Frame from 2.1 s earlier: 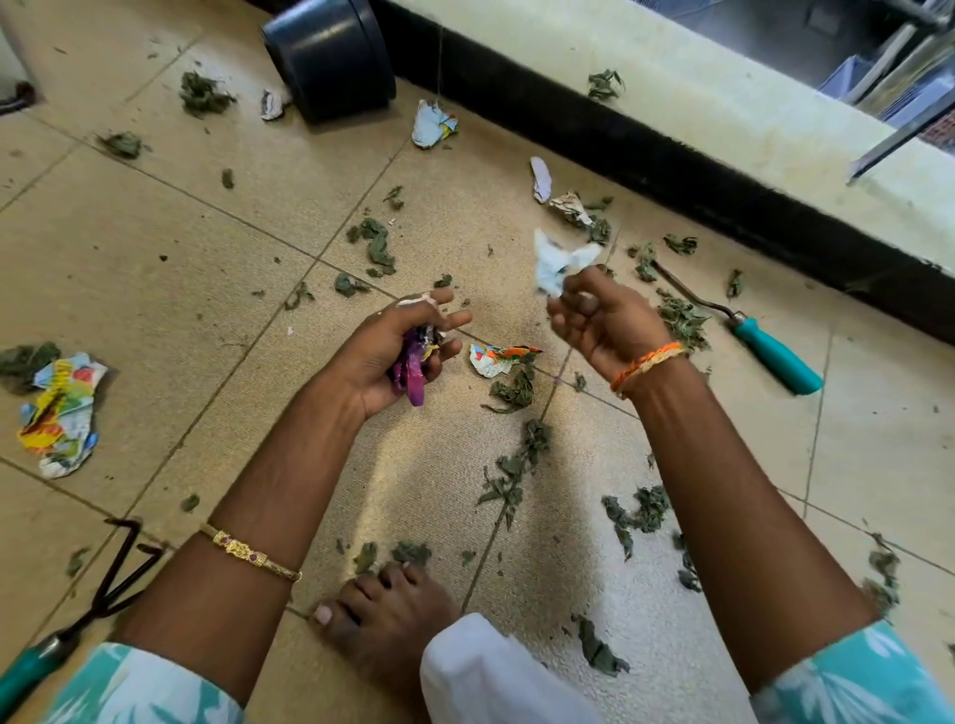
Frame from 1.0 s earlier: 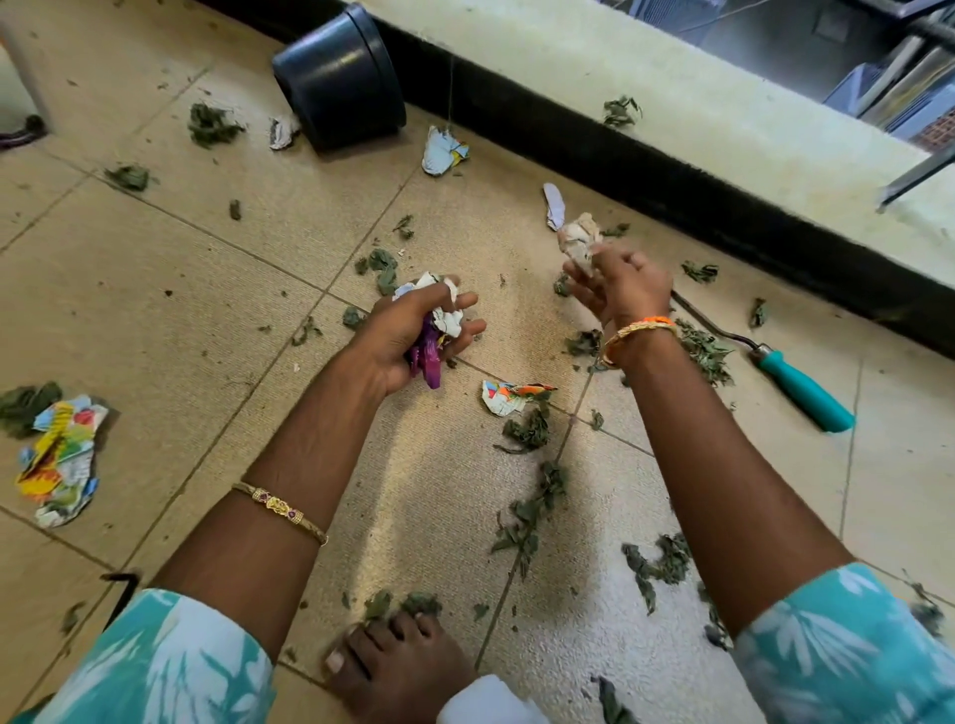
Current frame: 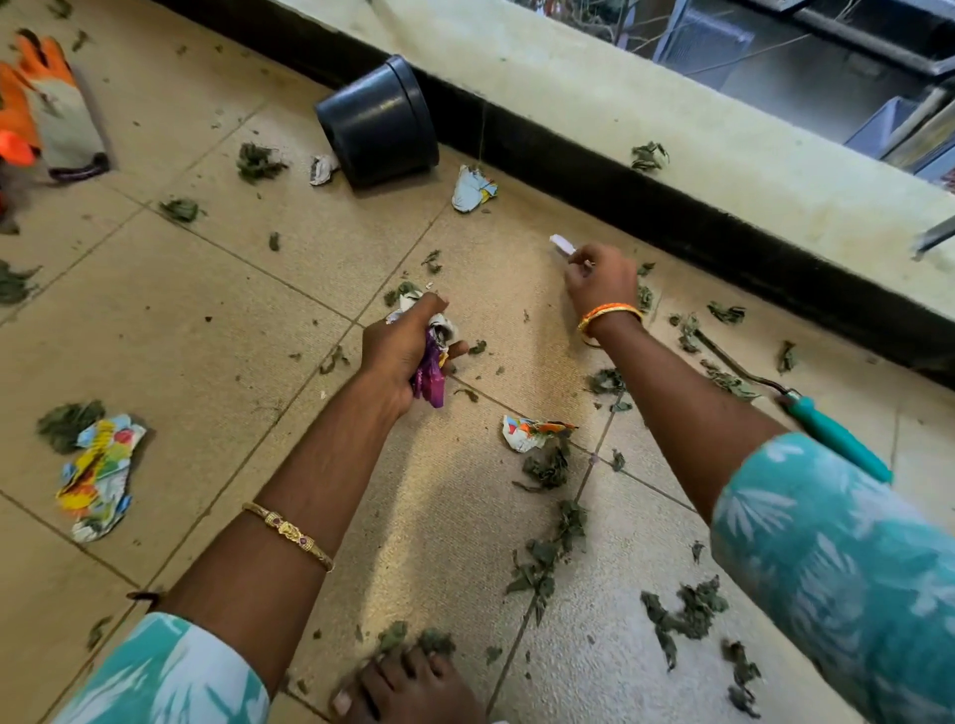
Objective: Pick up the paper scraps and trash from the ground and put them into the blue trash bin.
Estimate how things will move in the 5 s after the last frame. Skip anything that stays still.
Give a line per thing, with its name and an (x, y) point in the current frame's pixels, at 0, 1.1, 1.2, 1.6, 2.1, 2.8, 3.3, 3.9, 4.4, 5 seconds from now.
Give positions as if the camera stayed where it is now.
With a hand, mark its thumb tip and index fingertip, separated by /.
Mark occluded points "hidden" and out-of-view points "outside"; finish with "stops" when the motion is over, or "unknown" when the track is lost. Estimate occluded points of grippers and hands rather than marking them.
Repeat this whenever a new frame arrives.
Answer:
bunch of paper scraps with purple wrapper: (431, 346) (405, 444) (400, 443) (355, 459) (101, 593) outside outside outside outside outside
orange and white paper scrap: (531, 431) (515, 415) (507, 400) (388, 400) hidden hidden hidden hidden hidden hidden
large multicolored printed paper: (100, 475) (100, 475) (100, 475) (100, 475) (100, 475) outside outside hidden hidden hidden
left hand: (448, 305)/(448, 318) (432, 388)/(429, 412) (429, 402)/(417, 414) (364, 425)/(388, 428) (103, 529)/(99, 545) outside outside outside outside outside
right hand: (578, 267)/(572, 262) (523, 411)/(515, 398) (512, 395)/(509, 381) (400, 402)/(394, 394) (141, 472)/(139, 451) outside outside outside outside outside

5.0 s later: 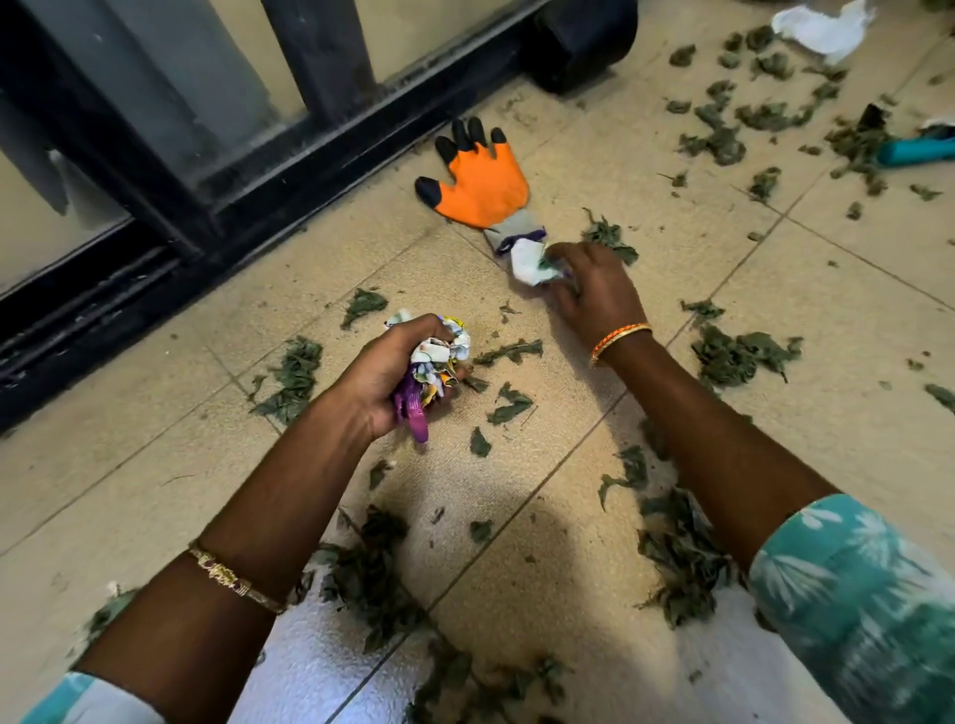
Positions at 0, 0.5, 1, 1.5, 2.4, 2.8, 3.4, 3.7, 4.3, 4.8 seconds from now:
bunch of paper scraps with purple wrapper: (428, 369) (528, 315) outside outside outside outside outside outside outside hidden
white and green printed paper: (536, 263) (663, 268) outside hidden hidden hidden hidden hidden hidden hidden
left hand: (453, 339)/(461, 346) (574, 274)/(580, 287) outside unknown
right hand: (566, 273)/(564, 254) (687, 252)/(699, 253) outside outside outside outside outside outside outside unknown

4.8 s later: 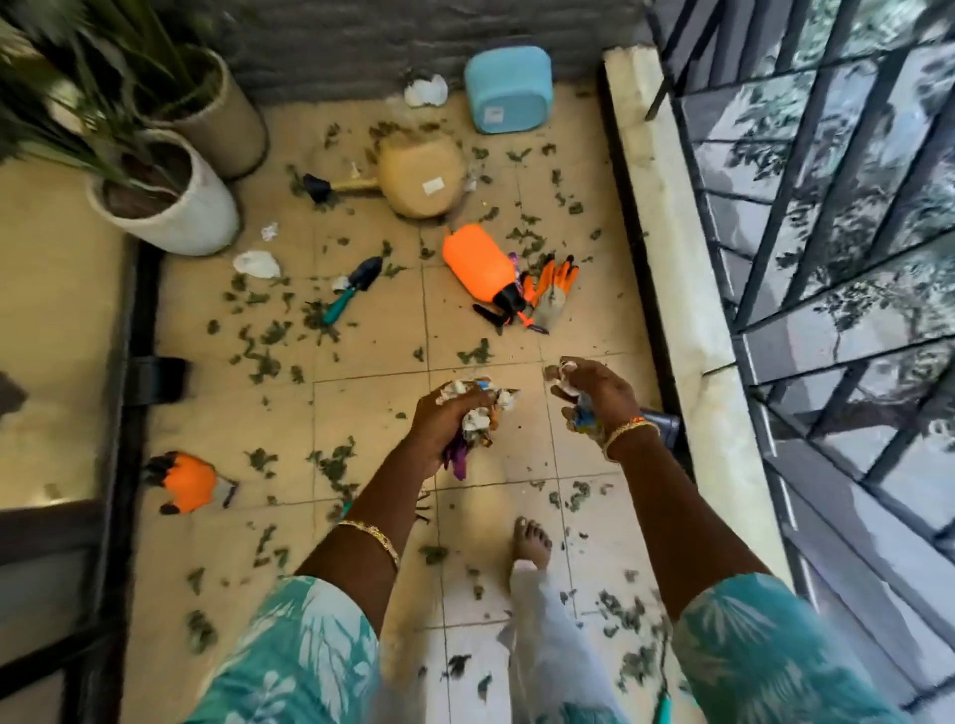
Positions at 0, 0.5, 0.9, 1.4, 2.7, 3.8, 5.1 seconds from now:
bunch of paper scraps with purple wrapper: (472, 419) (380, 551) outside outside outside outside hidden
pale blue printed paper scrap: (582, 415) (475, 487) outside outside hidden hidden hidden
small white crumpled scrap: (567, 373) (434, 420) outside outside hidden hidden hidden
left hand: (491, 401)/(491, 398) (361, 543)/(362, 525) outside outside outside outside (199, 399)/(164, 368)
right hand: (566, 371)/(562, 366) (418, 423)/(409, 414) outside outside outside outside (297, 345)/(307, 314)

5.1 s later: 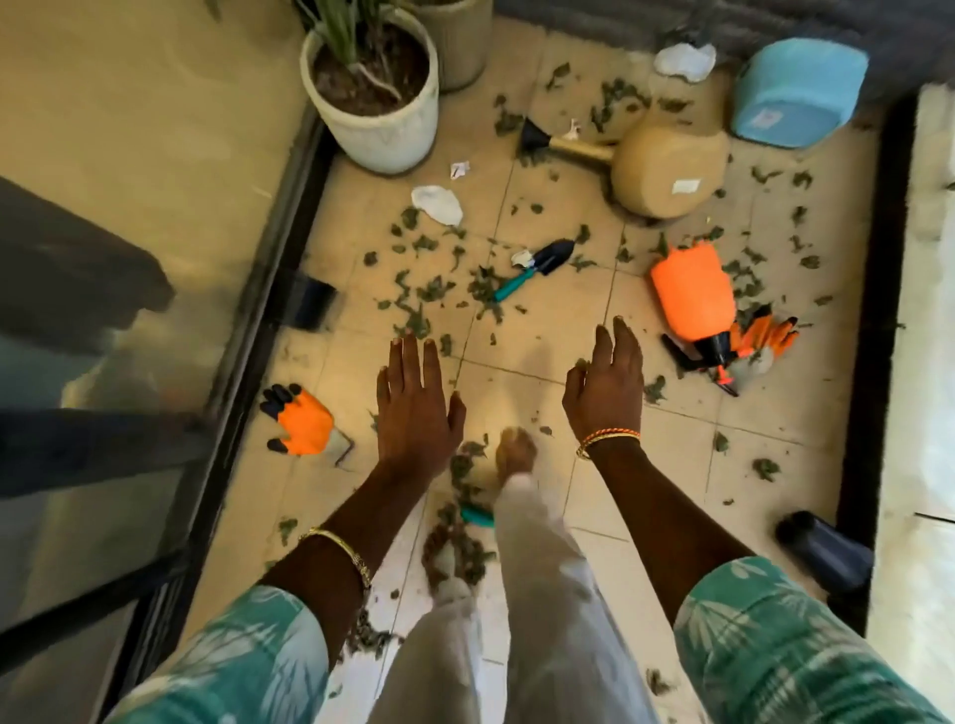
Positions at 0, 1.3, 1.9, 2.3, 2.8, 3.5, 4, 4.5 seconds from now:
small dark purple and white wrapper: (522, 258) (507, 202) (430, 190) (389, 205) (400, 226) (389, 237) (431, 217) hidden
small white scrap with dark print: (460, 170) (460, 170) (460, 170) (458, 167) (410, 203) hidden hidden hidden
white tissue: (437, 205) (437, 205) (437, 205) (406, 189) (401, 186) (414, 178) (454, 203) (501, 184)
left hand: (455, 393)/(424, 340) (480, 192)/(484, 192) (425, 181)/(430, 173) (386, 185)/(387, 193) (400, 198)/(412, 201) (390, 213)/(386, 223) (437, 187)/(448, 202) (509, 164)/(515, 169)
right hand: (580, 366)/(601, 331) (504, 204)/(508, 211) (470, 178)/(468, 170) (464, 176)/(458, 171) (413, 204)/(419, 196) (431, 182)/(428, 175) (464, 186)/(472, 181) (518, 174)/(508, 171)

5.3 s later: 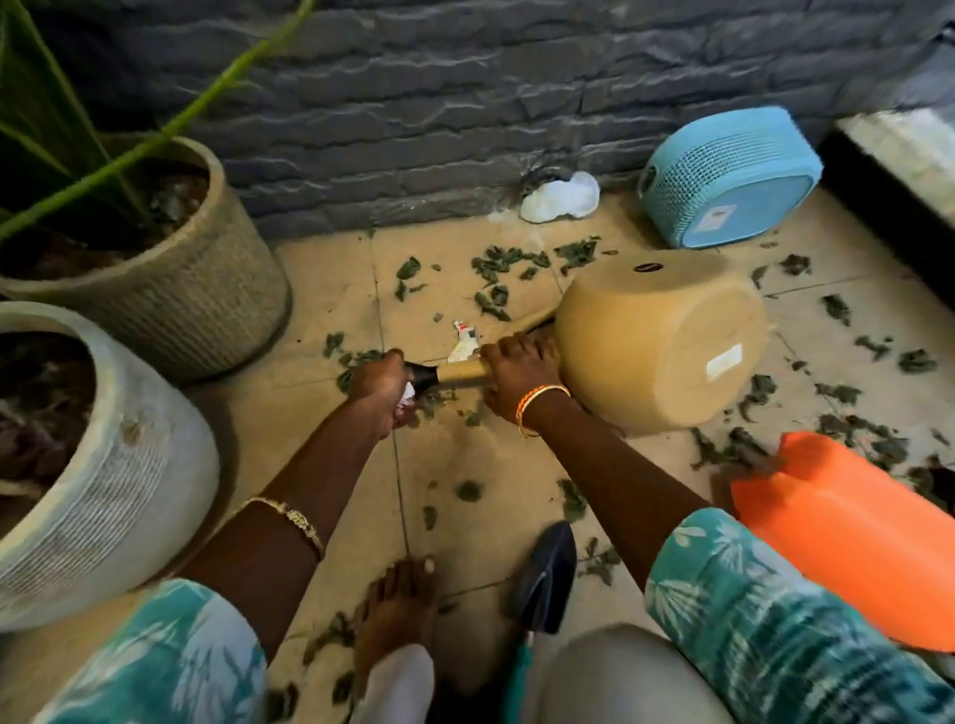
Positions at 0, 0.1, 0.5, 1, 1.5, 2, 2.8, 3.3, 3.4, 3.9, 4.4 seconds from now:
white tissue: (406, 393) (404, 377) (469, 394) (397, 381) (409, 379) (506, 353) (609, 419) (690, 459) (710, 467) (781, 424) (860, 457)
white scrap with red print: (464, 340) (464, 340) (464, 340) (461, 345) (482, 337) (531, 338) hidden hidden hidden hidden hidden
tan watering can: (660, 339) (660, 338) (755, 373) (758, 348) stops
orange spray bottle: (854, 537) (854, 537) (854, 537) (854, 537) (854, 537) (854, 537) (854, 537) outside outside outside outside
purple wrapper: hidden hidden hidden hidden hidden hidden hidden (933, 522) (933, 522) (925, 529) outside
left hand: (402, 355)/(416, 373) (402, 346)/(418, 355) (485, 368)/(492, 391) (406, 363)/(415, 369) (418, 361)/(433, 356) (525, 321)/(539, 329) (646, 405)/(640, 417) (722, 456)/(722, 463) (749, 466)/(740, 476) (826, 425)/(832, 455) (925, 468)/(935, 496)
right hand: (493, 381)/(487, 349) (501, 372)/(489, 347) (575, 402)/(567, 384) (472, 366)/(461, 336) (483, 329)/(485, 326) (542, 326)/(538, 321) (693, 428)/(687, 432) (875, 520)/(954, 533) (918, 551)/outside (897, 560)/(911, 540) outside

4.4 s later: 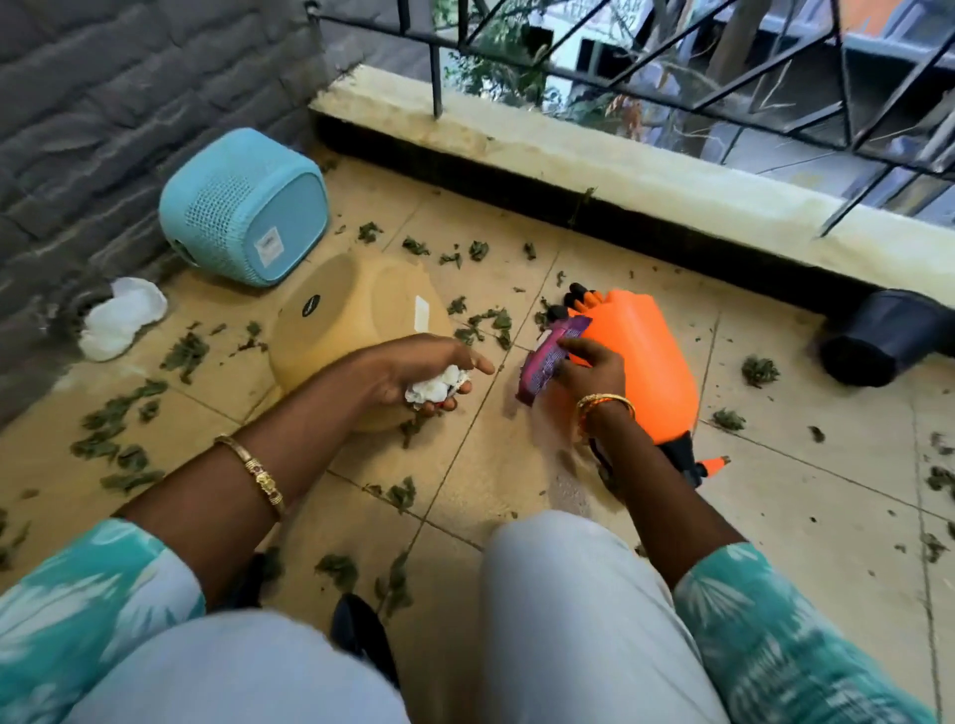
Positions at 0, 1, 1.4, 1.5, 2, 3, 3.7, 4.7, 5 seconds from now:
white tissue: (434, 387) (267, 312) (285, 295) (312, 259) (311, 292) (237, 386) (158, 406) (158, 388) (178, 374)
tan watering can: (360, 321) (365, 340) (390, 303) (418, 264) (444, 215) (397, 266) stops
purple wrapper: (546, 358) (290, 294) (319, 265) (346, 230) (336, 273) (250, 363) (164, 380) (164, 363) (180, 349)
cream crumpled paper: hidden hidden hidden (264, 303) (264, 303) (279, 304) (135, 364) (120, 350) (136, 332)
white tissue: (121, 316) (121, 316) (121, 316) (121, 316) (121, 316) (121, 316) (121, 316) (186, 349) (210, 333)
light blue plastic basket: (243, 206) (243, 206) (243, 206) (243, 206) (243, 206) (243, 206) (243, 206) (243, 206) (254, 184)
left hand: (472, 359)/(493, 367) (285, 280)/(282, 287) (313, 260)/(317, 275) (336, 231)/(340, 244) (333, 265)/(326, 268) (261, 333)/(272, 345) (158, 366)/(161, 369) (157, 349)/(165, 345) (174, 337)/(187, 333)
right hand: (558, 365)/(558, 340) (404, 289)/(441, 331) (447, 250)/(445, 295) (475, 217)/(478, 263) (413, 256)/(433, 245) (323, 312)/(318, 310) (197, 305)/(185, 302) (150, 299)/(156, 301) (174, 235)/(166, 217)

